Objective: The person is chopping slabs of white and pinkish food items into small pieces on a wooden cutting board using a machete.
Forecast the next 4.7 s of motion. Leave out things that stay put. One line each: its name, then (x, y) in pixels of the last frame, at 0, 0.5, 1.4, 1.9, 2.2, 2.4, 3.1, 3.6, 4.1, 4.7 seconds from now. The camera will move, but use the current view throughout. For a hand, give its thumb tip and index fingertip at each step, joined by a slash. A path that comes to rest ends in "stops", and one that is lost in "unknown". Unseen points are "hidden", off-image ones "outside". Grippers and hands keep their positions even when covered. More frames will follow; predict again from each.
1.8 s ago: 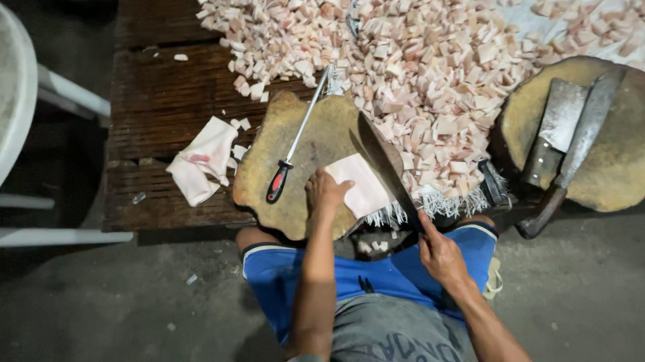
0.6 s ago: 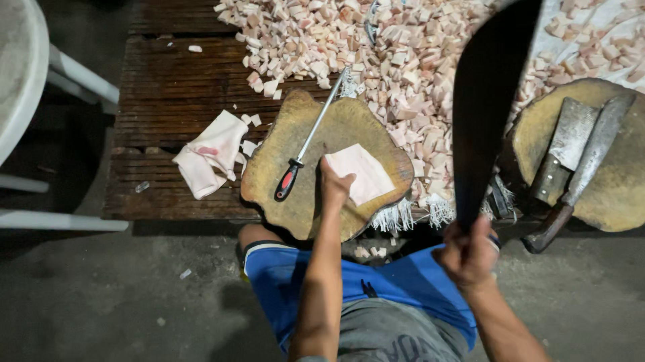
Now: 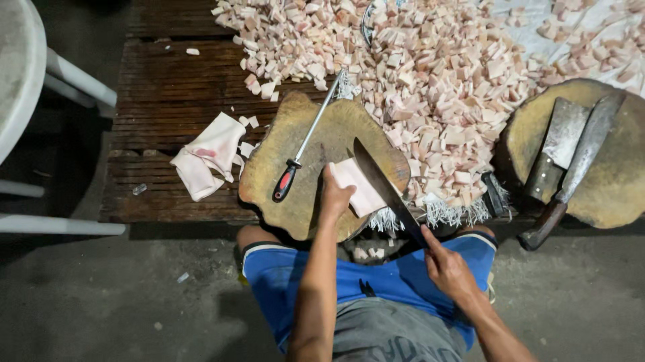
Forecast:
long dark machete: (395, 201) (435, 158) (383, 186) (400, 169) (384, 193) (382, 201) (383, 190) (378, 200) (426, 203) (427, 212)
square pale pork skin piece: (360, 186) (368, 184) (353, 185) (354, 180) (365, 171) (359, 179) (350, 177) (349, 175) (325, 163) (323, 158)
left hand: (354, 188)/(329, 165) (356, 191)/(331, 167) (351, 185)/(322, 166) (363, 204)/(344, 187) (369, 209)/(358, 188) (372, 212)/(366, 194) (358, 206)/(355, 197) (355, 209)/(352, 200) (336, 194)/(332, 172) (364, 196)/(370, 181)
right hand: (428, 257)/(426, 226) (424, 234)/(423, 208) (413, 249)/(413, 218) (431, 246)/(437, 218) (421, 258)/(415, 224) (423, 262)/(417, 227) (415, 253)/(413, 219) (411, 249)/(408, 217) (432, 242)/(440, 216) (431, 244)/(438, 220)

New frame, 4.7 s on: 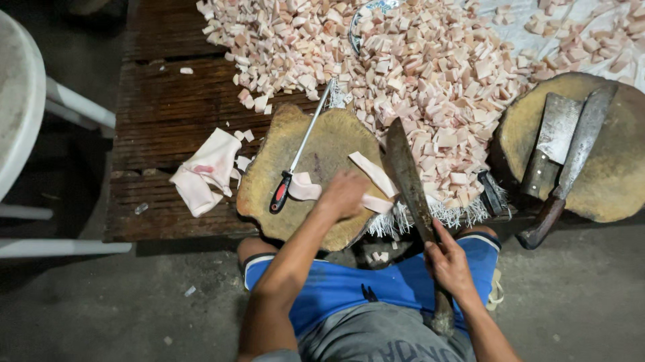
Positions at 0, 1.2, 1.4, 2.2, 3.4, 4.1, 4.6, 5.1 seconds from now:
long dark machete: (421, 213) (445, 163) (393, 184) (426, 167) (410, 179) (398, 193) (421, 194) (454, 160)
narrow pale pork skin strip: (373, 173) (373, 173) (373, 173) (373, 173) (373, 173) (313, 183) (365, 176) (370, 200)
left hand: (357, 202)/(362, 186) (369, 207)/(366, 185) (367, 207)/(366, 185) (368, 206)/(360, 196) (371, 208)/(364, 198) (312, 199)/(306, 192) (358, 188)/(358, 179) (361, 213)/(358, 203)
right hand: (428, 246)/(434, 221) (445, 240)/(455, 214) (427, 244)/(423, 214) (445, 237)/(452, 210) (430, 249)/(430, 218) (439, 248)/(432, 218) (439, 237)/(441, 211) (461, 241)/(474, 216)

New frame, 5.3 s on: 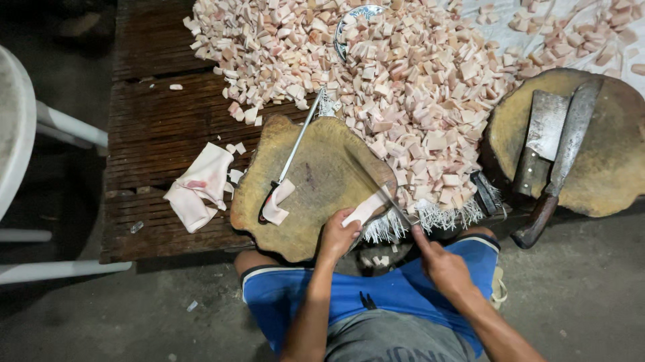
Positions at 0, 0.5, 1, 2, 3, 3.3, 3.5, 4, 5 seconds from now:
long dark machete: (387, 195) (402, 196) (399, 185) (429, 162) (397, 203) (378, 215) (414, 179) (427, 204) (395, 190)
square pale pork skin piece: (275, 202) (275, 202) (275, 202) (275, 202) (275, 202) (278, 204) (281, 201) (344, 185) (363, 208)
left hand: (358, 222)/(357, 213) (357, 221)/(352, 206) (359, 217)/(354, 207) (365, 211)/(358, 207) (348, 213)/(340, 205) (287, 215)/(259, 205) (280, 217)/(267, 208) (337, 198)/(337, 187) (355, 224)/(352, 209)
right hand: (433, 257)/(425, 224) (432, 250)/(424, 224) (429, 252)/(424, 223) (441, 243)/(450, 216) (423, 257)/(423, 226) (434, 263)/(422, 232) (448, 235)/(441, 204) (441, 238)/(445, 215) (430, 253)/(426, 223)

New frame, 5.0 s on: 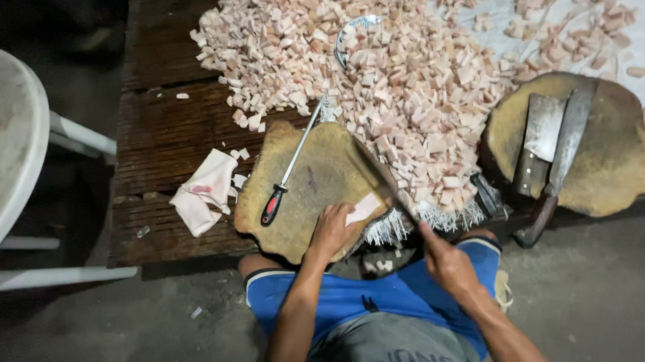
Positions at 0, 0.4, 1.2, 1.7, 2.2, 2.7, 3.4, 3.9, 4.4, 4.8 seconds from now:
long dark machete: (393, 191) (382, 202) (412, 171) (399, 185) (394, 193) (385, 204) (409, 155) (377, 184) (391, 183) (395, 178)
large pink-stained pork skin slab: (195, 209) (195, 209) (195, 209) (195, 209) (195, 209) (195, 209) (195, 209) (195, 209) (317, 167) (322, 166)
left hand: (354, 226)/(352, 211) (365, 221)/(358, 205) (368, 219)/(359, 207) (371, 217)/(360, 207) (371, 222)/(358, 211) (369, 227)/(361, 217) (366, 192)/(361, 176) (326, 182)/(319, 168) (355, 174)/(333, 163) (340, 174)/(320, 170)
right hand: (429, 253)/(424, 222) (425, 254)/(419, 225) (442, 242)/(444, 214) (436, 249)/(434, 220) (432, 252)/(428, 223) (427, 263)/(422, 231) (432, 207)/(431, 177) (393, 220)/(395, 195) (401, 217)/(408, 191) (403, 216)/(409, 189)

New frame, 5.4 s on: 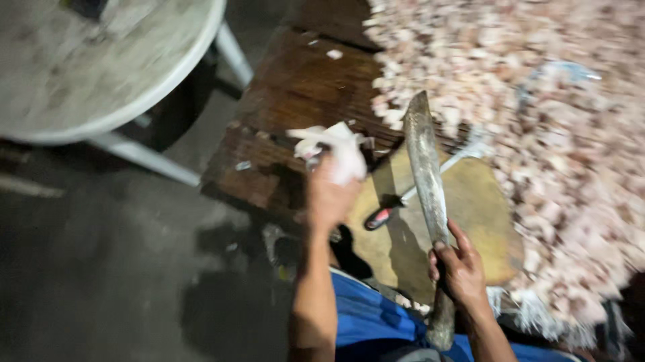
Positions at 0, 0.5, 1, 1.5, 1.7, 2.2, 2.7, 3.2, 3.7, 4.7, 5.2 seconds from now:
long dark machete: (434, 211) (470, 229) (444, 221) (396, 220) (393, 220) (392, 216) (398, 205) (390, 217) (401, 213) (448, 231) (448, 233)
large pink-stained pork skin slab: (341, 156) (392, 185) (383, 184) (374, 205) (369, 204) (366, 197) (358, 201) (350, 199) (356, 200) (388, 191) (395, 182)
triangular pale pork skin piece: hidden hidden hidden hidden hidden hidden (347, 225) (333, 230) (336, 238) (320, 203) (320, 203)
left hand: (357, 178)/(349, 158) (367, 189)/(342, 170) (355, 193)/(342, 182) (349, 218)/(349, 214) (347, 226)/(343, 223) (348, 221)/(345, 215) (343, 237)/(344, 234) (330, 237)/(331, 229) (332, 245)/(335, 234) (384, 190)/(397, 178) (385, 194)/(386, 189)
right hand: (440, 245)/(449, 220) (468, 257)/(481, 234) (451, 258)/(459, 233) (425, 276)/(425, 243) (424, 279)/(425, 243) (435, 287)/(424, 250) (436, 275)/(436, 242) (435, 281)/(425, 243) (418, 268)/(412, 238) (455, 271)/(464, 247) (454, 272)/(463, 248)

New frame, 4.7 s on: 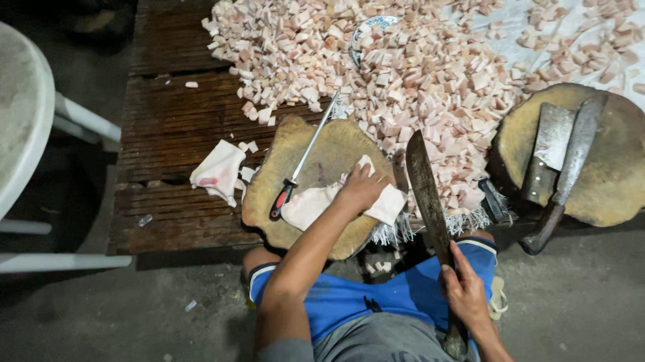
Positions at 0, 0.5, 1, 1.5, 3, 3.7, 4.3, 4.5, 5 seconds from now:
long dark machete: (436, 229) (437, 231) (422, 224) (422, 222) (402, 200) (402, 205) (402, 188) (399, 199) (425, 191)
large pink-stained pork skin slab: (379, 193) (378, 186) (361, 186) (368, 185) (366, 202) (360, 200) (348, 208) (330, 210) (372, 195)
left hand: (372, 190)/(385, 178) (374, 195)/(374, 190) (358, 209)/(340, 201) (367, 182)/(350, 167) (354, 203)/(339, 190) (344, 205)/(331, 195) (335, 212)/(324, 202) (327, 208)/(318, 195) (360, 193)/(346, 182)
right hand: (445, 269)/(453, 244) (444, 270)/(452, 245) (432, 255)/(437, 232) (426, 255)/(432, 230) (435, 259)/(427, 223) (439, 271)/(436, 236) (431, 257)/(429, 224) (430, 257)/(426, 223) (442, 244)/(446, 213)

